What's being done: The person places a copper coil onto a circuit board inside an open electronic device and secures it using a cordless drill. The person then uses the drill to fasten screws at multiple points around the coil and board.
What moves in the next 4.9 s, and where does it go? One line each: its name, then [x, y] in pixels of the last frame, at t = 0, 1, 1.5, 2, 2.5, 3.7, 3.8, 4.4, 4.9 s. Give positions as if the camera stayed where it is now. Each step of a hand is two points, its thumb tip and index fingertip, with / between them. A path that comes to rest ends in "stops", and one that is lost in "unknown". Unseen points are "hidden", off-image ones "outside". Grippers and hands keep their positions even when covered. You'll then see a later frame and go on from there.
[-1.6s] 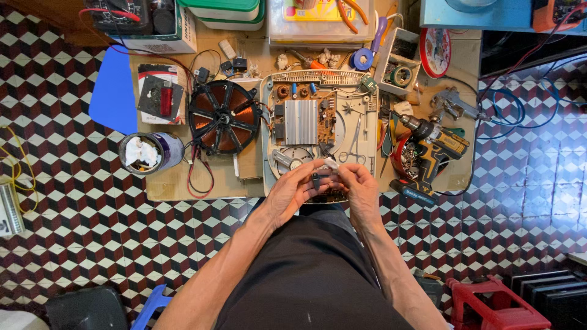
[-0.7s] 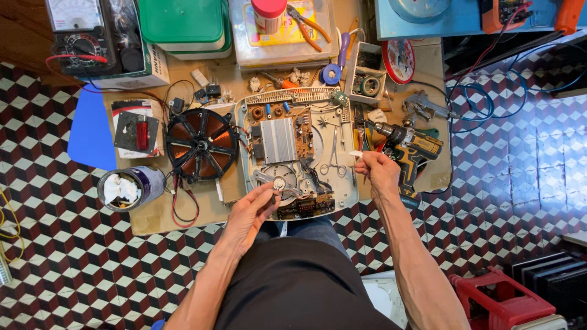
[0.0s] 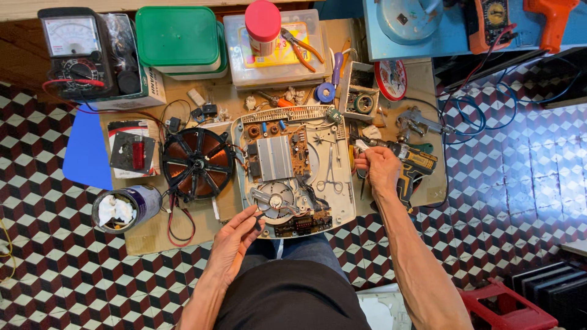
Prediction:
round copper coil in black frame: [196, 163] [196, 163] [196, 163] [196, 163] [196, 163] [197, 166] [196, 166] [177, 183] [263, 172]
left hand: [251, 219]/[256, 209] [265, 219]/[254, 196] [198, 233]/[184, 220] [197, 219]/[190, 211] [195, 214]/[187, 207] [192, 195]/[193, 193] [193, 195]/[192, 192] [185, 216]/[180, 209] [259, 212]/[261, 199]
right hand: [367, 150]/[366, 150] [276, 210]/[276, 208] [288, 219]/[287, 218] [304, 226]/[303, 223] [314, 243]/[311, 220] [316, 245]/[317, 222] [316, 246]/[318, 223] [218, 217]/[228, 199] [288, 171]/[292, 164]

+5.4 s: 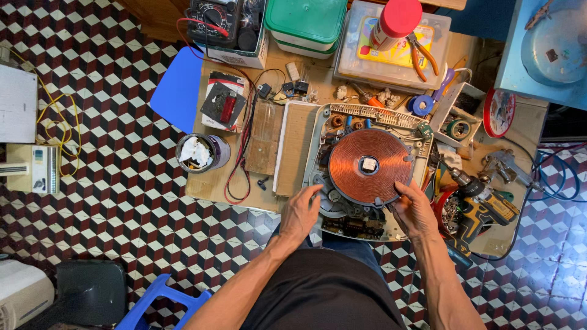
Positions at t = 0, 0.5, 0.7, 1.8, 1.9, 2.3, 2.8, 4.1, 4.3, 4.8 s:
round copper coil in black frame: [369, 166] [365, 170] [367, 171] [360, 181] [362, 181] [368, 180] [367, 176] [369, 173] [368, 172] [379, 169]
left hand: [318, 198]/[319, 187] [321, 195]/[320, 184] [335, 182]/[329, 173] [331, 169]/[327, 170] [333, 171]/[328, 171] [337, 174]/[330, 172] [340, 172]/[332, 171] [349, 170]/[340, 178] [350, 168]/[336, 179] [365, 180]/[364, 136]
right hand: [397, 185]/[397, 169] [393, 186]/[390, 178] [399, 186]/[395, 182] [389, 207]/[382, 208] [391, 206]/[384, 206] [402, 202]/[396, 199] [403, 195]/[397, 193] [408, 186]/[406, 185] [406, 184]/[401, 186] [409, 185]/[420, 165]

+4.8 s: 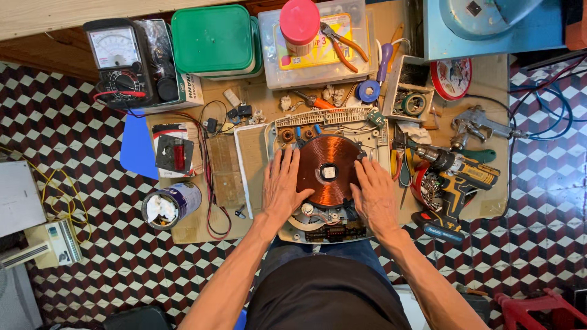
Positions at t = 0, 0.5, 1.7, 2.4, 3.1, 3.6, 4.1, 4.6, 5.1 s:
left hand: [312, 191]/[295, 149] [311, 191]/[293, 148] [285, 157]/[288, 147] [267, 177]/[272, 157] [276, 220]/[274, 199] [277, 203]/[268, 178] [276, 203]/[273, 183] [285, 193]/[279, 170] [284, 183]/[279, 161]
right hand: [354, 186]/[359, 163] [348, 188]/[356, 166] [385, 226]/[401, 209] [365, 255]/[375, 241] [359, 248]/[373, 234] [333, 254]/[343, 238] [319, 234]/[328, 210] [321, 226]/[331, 198] [322, 225]/[332, 196]

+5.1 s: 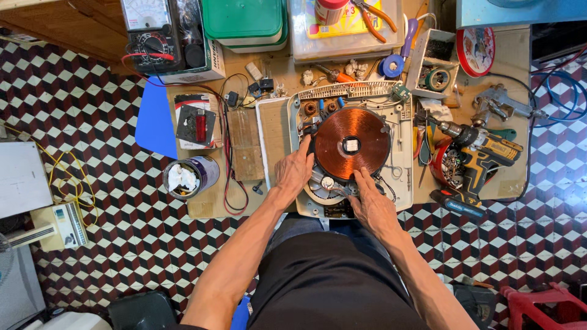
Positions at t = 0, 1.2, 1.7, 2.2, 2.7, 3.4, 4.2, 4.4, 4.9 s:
left hand: [312, 157]/[307, 135] [312, 158]/[305, 144] [305, 170]/[298, 166] [307, 169]/[303, 159] [311, 173]/[302, 160] [308, 173]/[302, 161] [316, 173]/[302, 157] [316, 173]/[300, 158] [315, 168]/[301, 160]
right hand: [350, 198]/[360, 170] [352, 181]/[352, 163] [337, 150]/[336, 148] [321, 156]/[314, 148] [312, 155]/[308, 149] [319, 167]/[312, 155] [318, 156]/[306, 145] [318, 155]/[308, 146] [316, 151]/[313, 148]

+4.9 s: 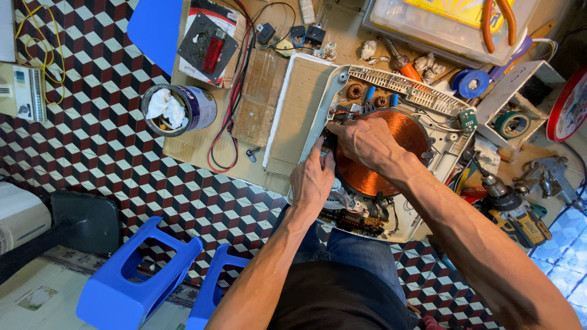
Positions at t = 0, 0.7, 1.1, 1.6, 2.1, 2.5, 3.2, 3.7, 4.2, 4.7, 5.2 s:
left hand: [332, 155]/[320, 137] [327, 157]/[320, 136] [329, 158]/[322, 135] [331, 156]/[323, 137] [330, 159]/[319, 137] [329, 159]/[318, 137] [327, 173]/[328, 141] [322, 175]/[324, 136] [327, 172]/[325, 144] [339, 136]/[341, 123] [341, 133]/[340, 127]
right hand: [343, 136]/[340, 130] [334, 156]/[332, 134] [336, 154]/[335, 136] [341, 139]/[336, 130] [334, 132]/[335, 128] [331, 132]/[337, 130] [350, 196]/[350, 182] [356, 187]/[357, 169] [351, 180]/[352, 163] [361, 157]/[364, 139] [360, 163]/[361, 140]

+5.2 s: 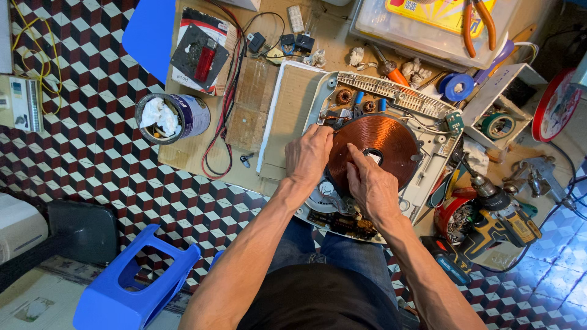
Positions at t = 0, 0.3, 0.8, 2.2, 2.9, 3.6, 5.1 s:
left hand: [331, 137]/[330, 131] [331, 137]/[329, 133] [330, 142]/[329, 134] [347, 168]/[324, 132] [345, 159]/[332, 125] [346, 146]/[327, 111] [322, 134]/[316, 120]
right hand: [350, 166]/[351, 144] [358, 175]/[371, 150] [346, 184]/[357, 151] [348, 184]/[356, 150] [352, 182]/[364, 149] stops

